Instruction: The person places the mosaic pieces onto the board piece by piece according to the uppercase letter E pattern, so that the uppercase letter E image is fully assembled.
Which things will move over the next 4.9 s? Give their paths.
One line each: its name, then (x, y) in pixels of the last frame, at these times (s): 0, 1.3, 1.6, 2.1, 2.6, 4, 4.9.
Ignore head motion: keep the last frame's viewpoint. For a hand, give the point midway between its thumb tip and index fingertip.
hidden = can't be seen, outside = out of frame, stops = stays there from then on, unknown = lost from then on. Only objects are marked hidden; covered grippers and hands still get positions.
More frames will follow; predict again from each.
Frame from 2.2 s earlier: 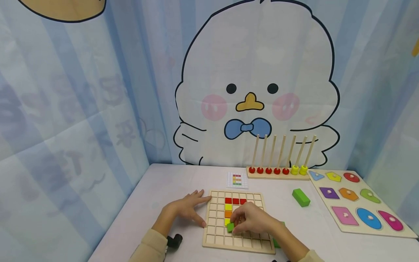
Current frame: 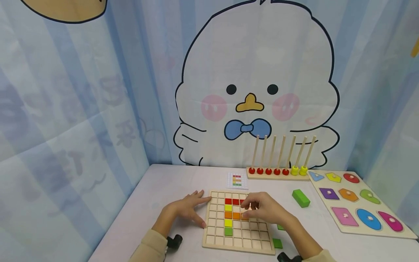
green square mosaic tile: (278, 243) (278, 243) (277, 243) (275, 241) (275, 236) (260, 220) (243, 213)
right hand: (243, 211) (278, 236) (277, 238) (276, 238) (275, 233) (257, 215) (244, 212)

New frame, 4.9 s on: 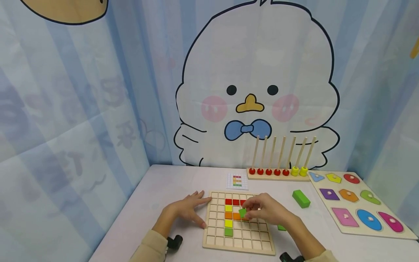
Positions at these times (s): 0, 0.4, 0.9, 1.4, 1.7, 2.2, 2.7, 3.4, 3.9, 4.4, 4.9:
green square mosaic tile: (243, 213) (242, 213) (241, 218) (239, 229) (238, 232) stops
right hand: (244, 212) (243, 214) (242, 219) (240, 228) (239, 231) (239, 232) (238, 232) (249, 216) (261, 208) (272, 214) (280, 223)

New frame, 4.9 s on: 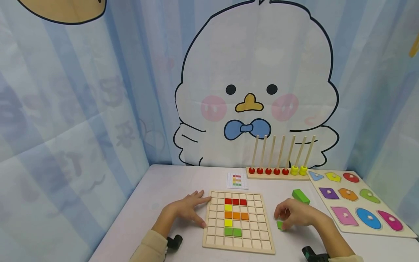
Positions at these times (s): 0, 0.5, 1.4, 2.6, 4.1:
green square mosaic tile: (280, 225) (280, 225) (278, 220) (264, 205) (248, 228)
right hand: (279, 222) (279, 224) (277, 220) (265, 203) (250, 226)

